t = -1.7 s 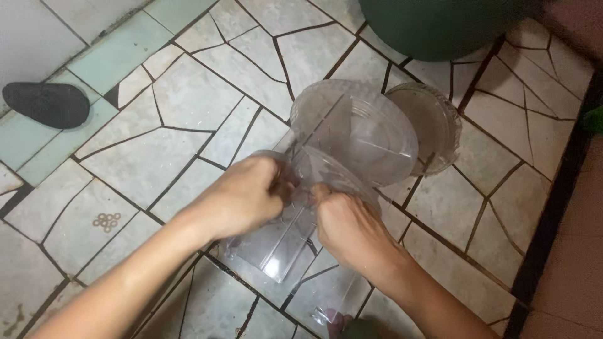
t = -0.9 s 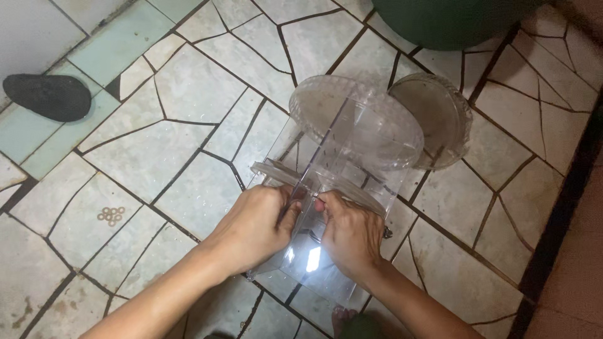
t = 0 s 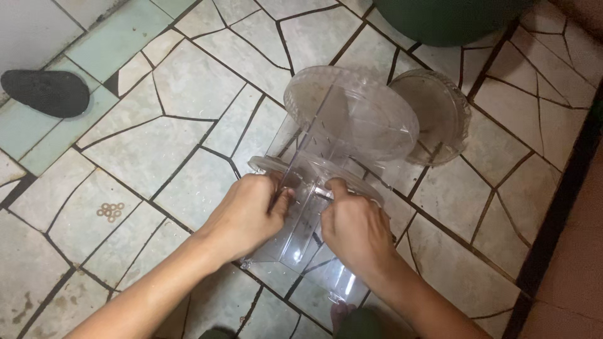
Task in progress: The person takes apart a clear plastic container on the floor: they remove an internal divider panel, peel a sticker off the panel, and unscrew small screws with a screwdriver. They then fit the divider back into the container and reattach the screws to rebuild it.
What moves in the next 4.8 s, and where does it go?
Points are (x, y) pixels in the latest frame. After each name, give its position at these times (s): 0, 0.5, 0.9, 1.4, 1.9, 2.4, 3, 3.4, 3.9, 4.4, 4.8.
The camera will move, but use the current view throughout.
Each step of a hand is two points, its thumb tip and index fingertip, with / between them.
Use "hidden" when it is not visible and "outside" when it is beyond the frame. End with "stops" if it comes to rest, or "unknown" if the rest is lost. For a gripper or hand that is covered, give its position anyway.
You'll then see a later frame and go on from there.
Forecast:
clear plastic organizer with cross dividers and round base: (330, 169) (328, 169) (321, 168) (315, 166) (333, 160) (320, 121) stops
small clear plastic shelf panel: (351, 184) (347, 179) (336, 171) (316, 171) hidden hidden hidden (76, 146) stops
small metal screwdriver tool: (325, 193) (377, 212) (348, 214) (379, 246) (311, 220) (241, 212) (98, 170) (120, 173) (121, 174) hidden hidden
tiny tan ring: hidden hidden (319, 207) (319, 196) (236, 167) (146, 182) (102, 191) (119, 190) (115, 194) (113, 187) hidden
left hand: (289, 197)/(284, 199) (288, 194)/(287, 197) (277, 188)/(277, 187) (267, 197)/(258, 197) (285, 206)/(278, 209) (159, 232)/(173, 208) (211, 234)/(213, 202) (145, 235)/(140, 211) (136, 234)/(135, 213) (131, 232)/(130, 212) (143, 213)/(146, 197)
right hand: (332, 209)/(335, 187) (322, 201)/(318, 192) (322, 209)/(320, 204) (343, 195)/(324, 196) (242, 165)/(241, 166) (147, 183)/(161, 188) (102, 192)/(109, 189) (121, 189)/(125, 189) (117, 193)/(126, 190) (112, 187)/(120, 182) (152, 143)/(174, 114)

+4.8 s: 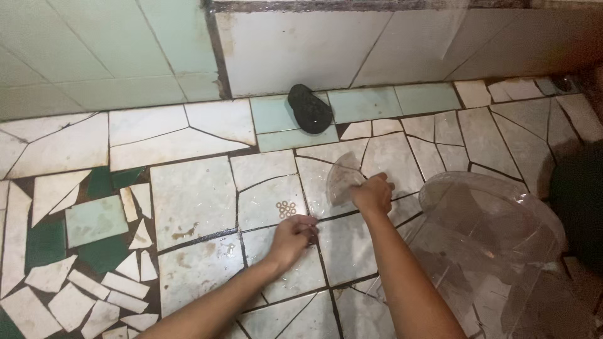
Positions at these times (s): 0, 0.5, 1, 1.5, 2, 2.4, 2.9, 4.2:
clear plastic organizer with cross dividers and round base: (466, 254) (466, 254) (466, 254) (466, 254) (466, 254) (466, 254) (466, 254) (472, 269)
small clear plastic shelf panel: (346, 181) (354, 179) (381, 159) outside outside outside outside outside
small metal screwdriver tool: hidden hidden (405, 204) outside outside outside outside outside
left hand: (308, 232)/(315, 222) (338, 193)/(326, 190) (346, 178)/(341, 174) (507, 214)/(508, 221) outside outside outside outside/(521, 320)
right hand: (348, 191)/(375, 183) (349, 193)/(379, 189) (399, 165)/(395, 163) outside outside outside outside outside

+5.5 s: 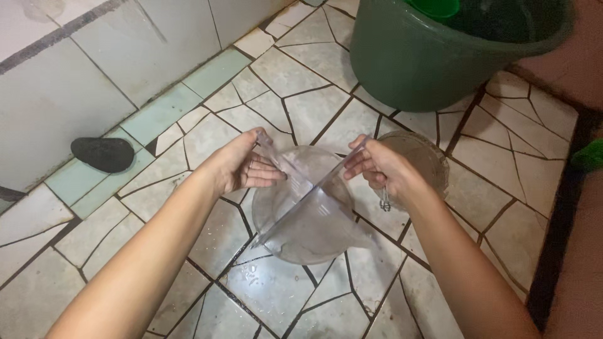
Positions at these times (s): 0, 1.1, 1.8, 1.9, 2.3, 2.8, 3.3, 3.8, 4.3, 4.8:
clear plastic organizer with cross dividers and round base: (306, 200) (302, 192) (301, 192) (301, 192) (307, 196) (307, 192) (303, 196) (306, 191) (295, 201) (293, 203)
small metal screwdriver tool: (384, 198) (380, 208) (369, 185) (368, 186) (381, 250) (364, 262) (347, 275) (350, 269) (372, 234) (332, 194)
left hand: (262, 129)/(278, 164) (259, 181)/(249, 175) (259, 220)/(258, 215) (262, 226)/(260, 215) (266, 247)/(278, 230) (292, 252)/(303, 231) (276, 252)/(251, 236) (277, 215)/(279, 225) (265, 203)/(245, 228) (272, 209)/(257, 228)
right hand: (353, 143)/(349, 166) (356, 204)/(358, 204) (351, 178)/(356, 176) (347, 182)/(354, 175) (360, 215)/(356, 208) (352, 252)/(351, 242) (343, 250)/(336, 248) (352, 238)/(341, 247) (369, 236)/(367, 236) (345, 209)/(342, 192)

